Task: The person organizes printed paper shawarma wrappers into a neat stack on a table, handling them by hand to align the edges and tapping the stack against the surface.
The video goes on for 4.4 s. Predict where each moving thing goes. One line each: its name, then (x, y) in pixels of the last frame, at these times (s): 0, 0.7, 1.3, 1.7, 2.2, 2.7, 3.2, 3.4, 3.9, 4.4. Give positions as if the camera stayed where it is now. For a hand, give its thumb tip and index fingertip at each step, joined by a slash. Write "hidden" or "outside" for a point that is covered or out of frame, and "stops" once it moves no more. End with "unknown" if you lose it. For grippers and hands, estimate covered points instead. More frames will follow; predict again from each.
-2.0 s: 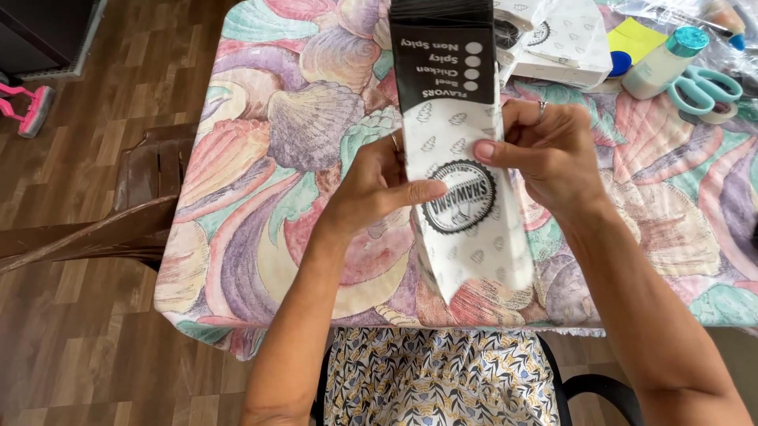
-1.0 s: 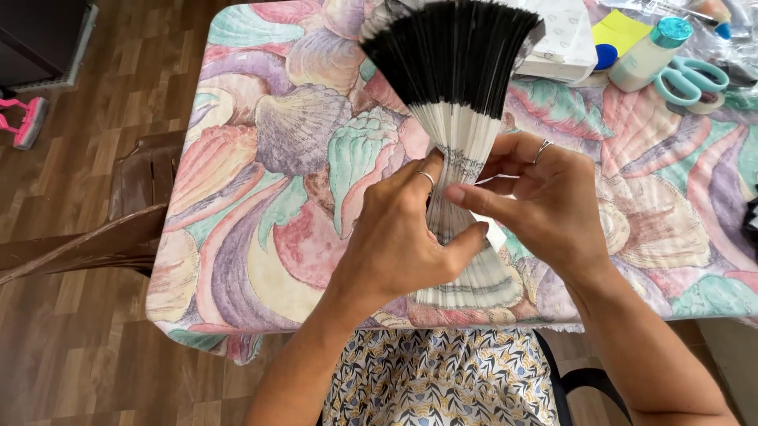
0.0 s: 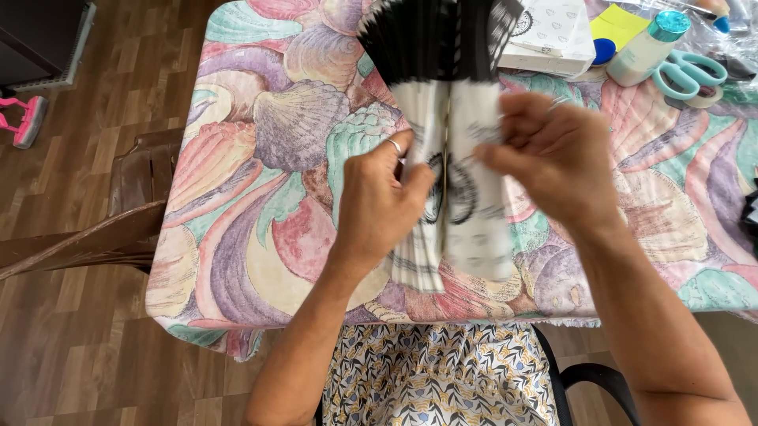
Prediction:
stack of black-and-white shawarma wrappers: (448, 140) (440, 131) (451, 120) (451, 126) (451, 129) (435, 134) (439, 155) (438, 164) (418, 196) (424, 161)
left hand: (421, 164)/(419, 137) (422, 139)/(416, 106) (448, 167)/(408, 91) (459, 174)/(384, 65) (458, 168)/(383, 62) (447, 150)/(406, 88) (411, 182)/(397, 165) (417, 196)/(406, 163) (390, 92)/(372, 50) (380, 146)/outside
right hand: (480, 155)/(488, 117) (477, 128)/(487, 66) (429, 188)/(439, 123) (446, 172)/(435, 137) (438, 176)/(427, 134) (437, 166)/(442, 110) (456, 161)/(468, 147) (451, 167)/(464, 151) (443, 203)/(454, 194) (461, 186)/(472, 168)

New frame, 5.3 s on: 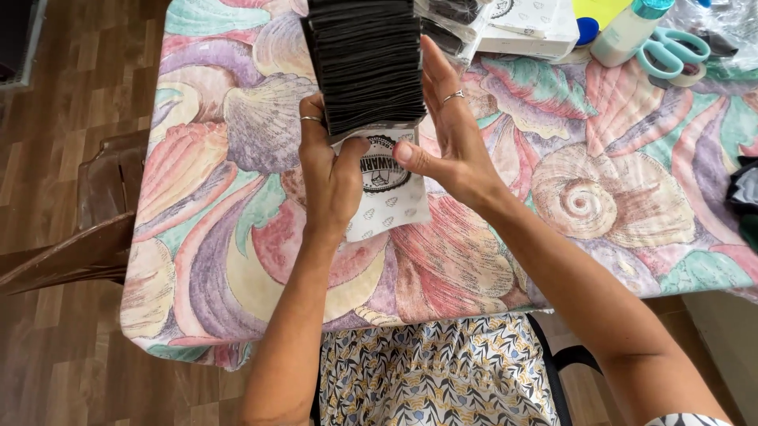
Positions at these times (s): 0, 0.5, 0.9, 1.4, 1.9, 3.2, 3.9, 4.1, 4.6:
stack of black-and-white shawarma wrappers: (373, 121) (369, 122) (371, 172) (431, 189) (428, 191) (424, 190) (371, 107) (386, 102) (399, 102)
left hand: (361, 142)/(349, 109) (358, 137)/(347, 102) (296, 142)/(289, 125) (391, 163)/(379, 110) (377, 176)/(383, 143) (352, 161)/(317, 107) (396, 147)/(343, 90) (392, 156)/(357, 113) (400, 153)/(373, 117)
right hand: (384, 147)/(418, 42) (371, 133)/(363, 102) (405, 169)/(402, 155) (442, 171)/(438, 164) (428, 158)/(424, 114) (436, 202)/(444, 164) (383, 169)/(413, 124) (384, 185)/(396, 140) (407, 168)/(412, 136)

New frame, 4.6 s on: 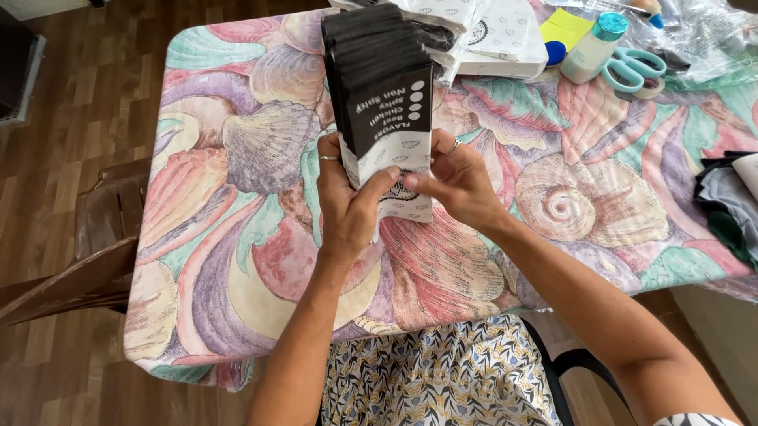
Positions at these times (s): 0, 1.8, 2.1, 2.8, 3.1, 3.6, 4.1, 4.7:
stack of black-and-white shawarma wrappers: (385, 124) (430, 191) (370, 162) (299, 107) (284, 95) stops
pile of plastic-wrapped wrapper packs: (456, 28) (456, 28) (456, 28) (456, 28) (456, 28) (423, 16) (427, 10) (423, 1)
left hand: (389, 169)/(362, 138) (417, 202)/(373, 162) (355, 175)/(317, 140) (292, 122)/(241, 71) (319, 13)/(329, 14) outside/(364, 8) outside/(366, 1) outside
right hand: (396, 183)/(399, 153) (687, 26)/(693, 3) outside (522, 9)/(534, 25) outside/(543, 24) outside/(533, 26) outside/(538, 2) outside

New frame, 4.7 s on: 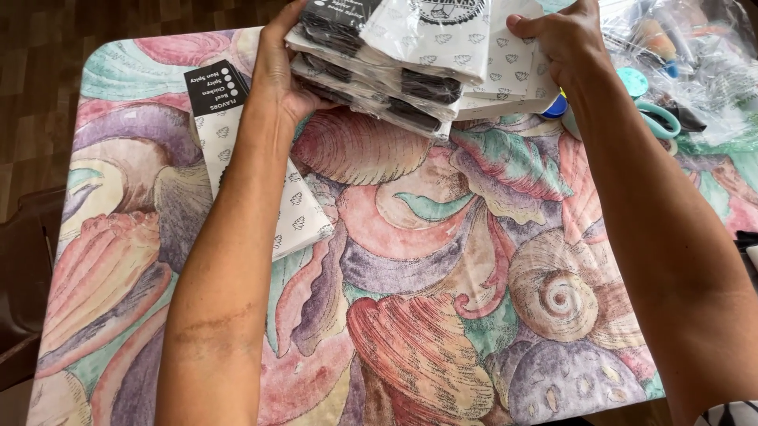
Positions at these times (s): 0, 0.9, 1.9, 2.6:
pile of plastic-wrapped wrapper packs: (409, 53) (272, 58) (183, 101) (178, 99)
right hand: (505, 25)/(555, 11) outside (308, 75)/(329, 84) (291, 92)/(299, 92)

